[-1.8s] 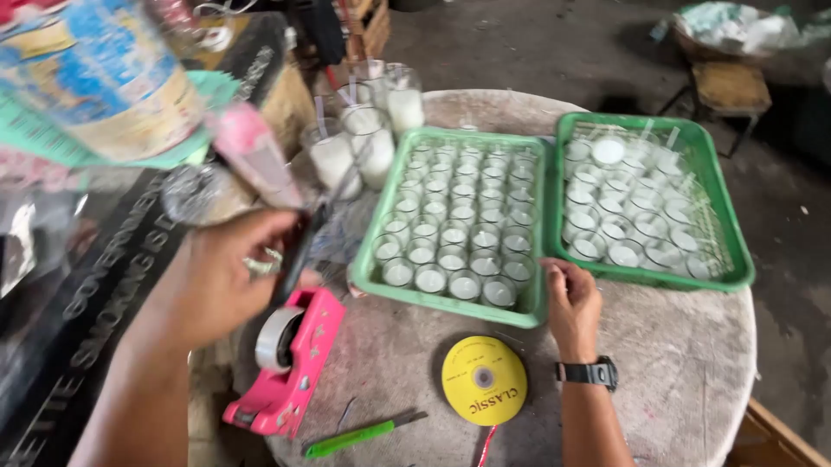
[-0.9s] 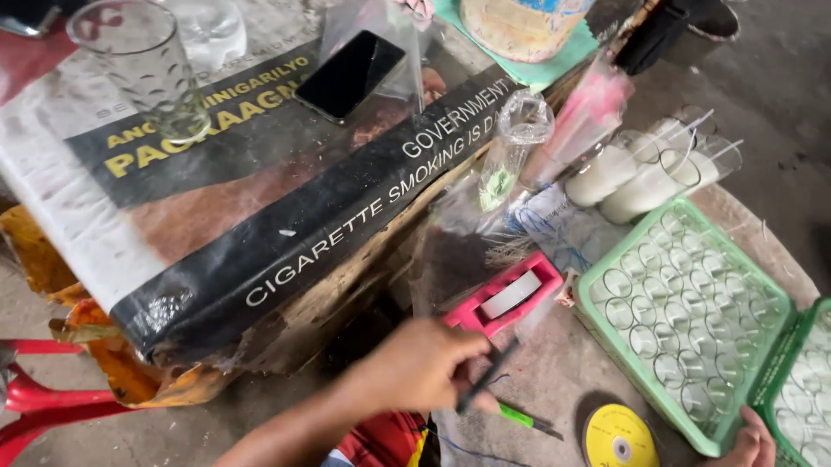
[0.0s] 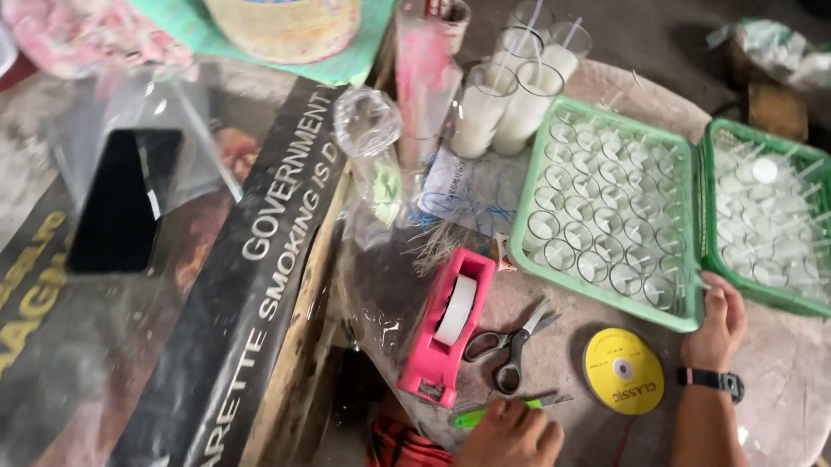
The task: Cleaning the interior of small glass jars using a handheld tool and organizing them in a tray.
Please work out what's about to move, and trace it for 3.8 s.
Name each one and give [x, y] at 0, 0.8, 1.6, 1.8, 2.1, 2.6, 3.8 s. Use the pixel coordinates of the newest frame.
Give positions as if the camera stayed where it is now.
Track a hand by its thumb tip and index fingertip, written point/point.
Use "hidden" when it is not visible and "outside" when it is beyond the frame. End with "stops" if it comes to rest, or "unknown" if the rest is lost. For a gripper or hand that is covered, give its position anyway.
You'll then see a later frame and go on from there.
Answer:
small white sticker roll: [501, 253] hidden hidden [499, 269] [514, 277] [586, 339] [608, 342]
left hand: [554, 448]/[545, 428] [523, 279]/[507, 231] [525, 285]/[510, 235] [515, 285]/[505, 239] [519, 299]/[522, 260] [597, 378]/[588, 303] [634, 376]/[608, 319]
right hand: [716, 288]/[706, 280] [715, 289]/[713, 275] [725, 289]/[732, 281] [725, 288]/[731, 281] [715, 289]/[720, 285] [753, 303]/[753, 301] [644, 356]/[614, 332]

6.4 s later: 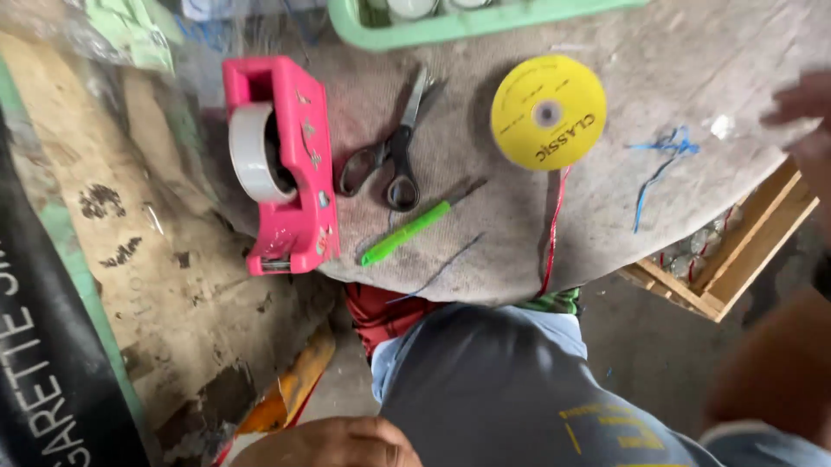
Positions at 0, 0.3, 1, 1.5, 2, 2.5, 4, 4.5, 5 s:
black-handled scissors: [396, 145] [396, 145] [396, 145] [396, 145] [381, 147] [351, 161] [354, 154] stops
green utility knife: [415, 227] [415, 227] [415, 227] [415, 227] [415, 227] [415, 227] [415, 227] [415, 227] [437, 223]
right hand: [802, 153]/[779, 105] [675, 316]/[659, 302] [621, 346]/[618, 351] [648, 179]/[650, 137] [629, 179]/[620, 152] [608, 153]/[618, 112] [608, 73]/[640, 0] [550, 48]/outside [548, 48]/outside

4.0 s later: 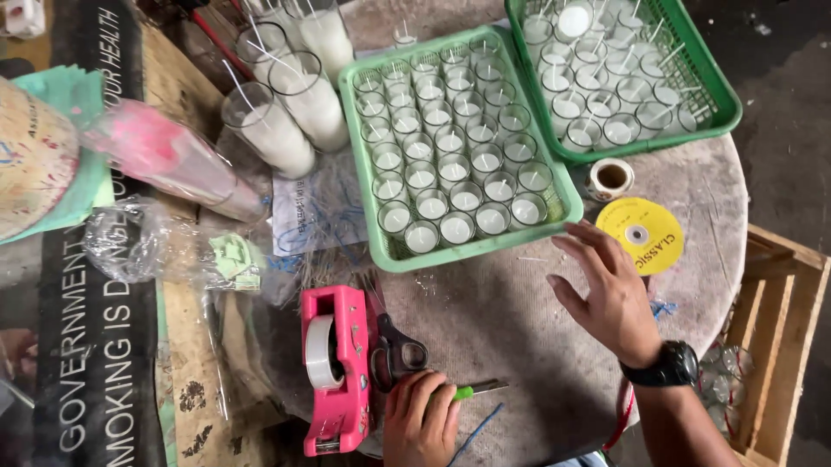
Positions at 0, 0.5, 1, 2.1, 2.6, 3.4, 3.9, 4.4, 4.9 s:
green utility knife: [460, 393] [460, 393] [454, 389] [442, 392] [441, 383] [427, 386] [436, 413] [443, 396] [447, 401]
small glass candle jar: [528, 210] [528, 210] [528, 210] [528, 210] [524, 206] [551, 335] [551, 365] [549, 343] [570, 279]
left hand: [457, 398]/[453, 389] [453, 395]/[447, 393] [450, 392]/[440, 386] [444, 395]/[436, 384] [447, 393]/[439, 385] [430, 402]/[423, 382] [430, 436]/[444, 378] outside/[434, 363] [486, 441]/[440, 369]
right hand: [551, 277]/[556, 239] [511, 263]/[527, 215] [511, 262]/[525, 213] [549, 262]/[548, 236] [524, 234]/[534, 220] [527, 357]/[543, 304] [532, 374]/[548, 334] [531, 370]/[540, 313] [565, 272]/[592, 227]

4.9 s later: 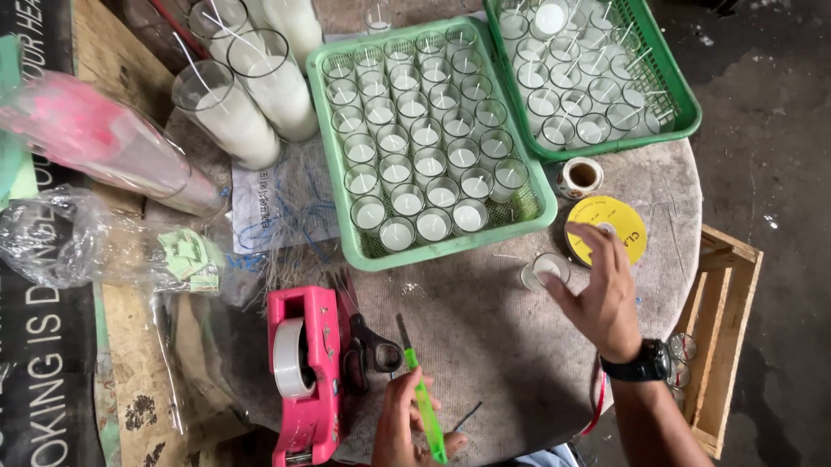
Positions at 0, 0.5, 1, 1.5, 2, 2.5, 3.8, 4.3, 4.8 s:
green utility knife: [423, 400] [417, 398] [410, 436] [409, 439] [406, 432] [409, 432] outside outside [399, 440]
small glass candle jar: [509, 179] [516, 191] [530, 329] [525, 359] [526, 364] [551, 379] [509, 415] [504, 401] [502, 418]
left hand: [465, 440]/[418, 368] [460, 435]/[424, 382] [425, 431]/[433, 415] [422, 423]/[418, 402] [420, 421]/[416, 399] [423, 418]/[418, 400] outside/[405, 457] outside/[418, 458] [404, 435]/[409, 429]
right hand: [542, 269]/[568, 225] [528, 203]/[532, 194] [509, 354]/[526, 290] [506, 375]/[515, 325] [528, 397]/[516, 359] [534, 393]/[538, 354] [535, 444]/[487, 381] [529, 384]/[479, 357] [523, 392]/[486, 389]

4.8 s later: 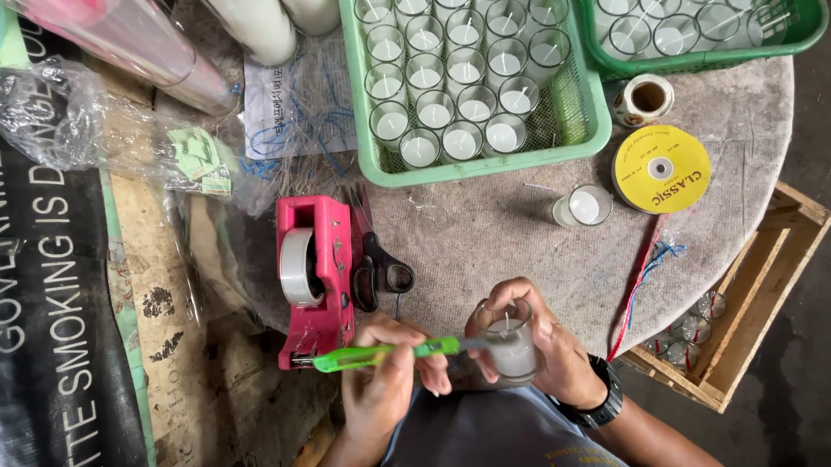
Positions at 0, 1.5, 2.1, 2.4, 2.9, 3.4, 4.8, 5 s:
green utility knife: [400, 353] [392, 378] [395, 373] [407, 375] [384, 376] [379, 382] [383, 396] [383, 395]
small glass candle jar: [510, 344] [499, 330] [502, 340] [502, 349] [514, 332] stops
left hand: [405, 349]/[411, 344] [395, 396]/[409, 365] [398, 389]/[415, 356] [406, 390]/[423, 363] [389, 383]/[406, 357] [391, 388]/[404, 366] [411, 389]/[413, 368] [413, 389]/[414, 368]
right hand: [538, 321]/[497, 314] [508, 366]/[494, 302] [520, 371]/[491, 305] [528, 370]/[488, 308] [496, 356]/[501, 296] [498, 353]/[496, 300] [485, 339]/[476, 303] [486, 340]/[480, 300]

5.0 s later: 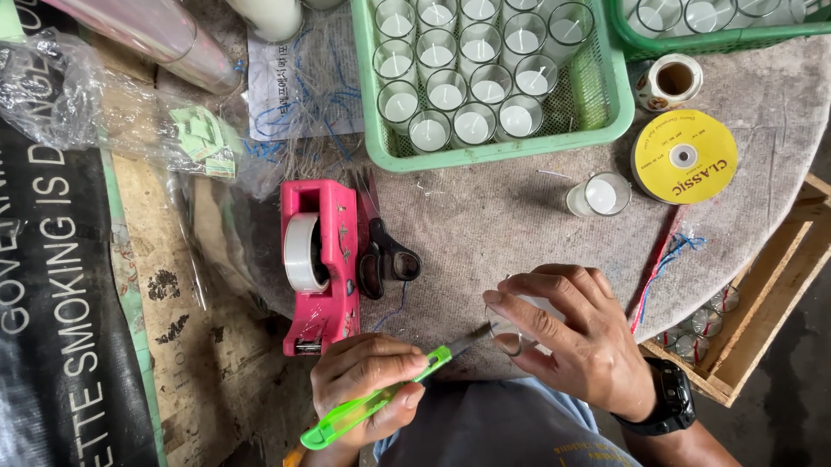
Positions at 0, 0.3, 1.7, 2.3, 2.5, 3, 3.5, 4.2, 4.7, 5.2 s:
green utility knife: [390, 390] [392, 389] [402, 391] [404, 395] [399, 392] [403, 394] [394, 391] [347, 386] [365, 370] [375, 366]
small glass candle jar: [526, 324] [525, 326] [527, 332] [519, 330] [514, 330] [511, 328] [508, 329] [593, 307] [566, 342] [536, 363]
left hand: [420, 385]/[422, 363] [421, 385]/[422, 364] [435, 391]/[435, 367] [436, 391]/[437, 371] [433, 384]/[434, 365] [435, 387]/[437, 367] [428, 385]/[425, 363] [357, 398]/[375, 366] [383, 370]/[396, 344] [393, 362]/[400, 336]
right hand: [496, 336]/[491, 294] [499, 340]/[492, 298] [501, 348]/[491, 308] [497, 352]/[487, 311] [496, 351]/[483, 311] [492, 350]/[482, 310] [492, 353]/[484, 303] [631, 282]/[576, 284] [592, 304]/[558, 310] [518, 390]/[541, 368]

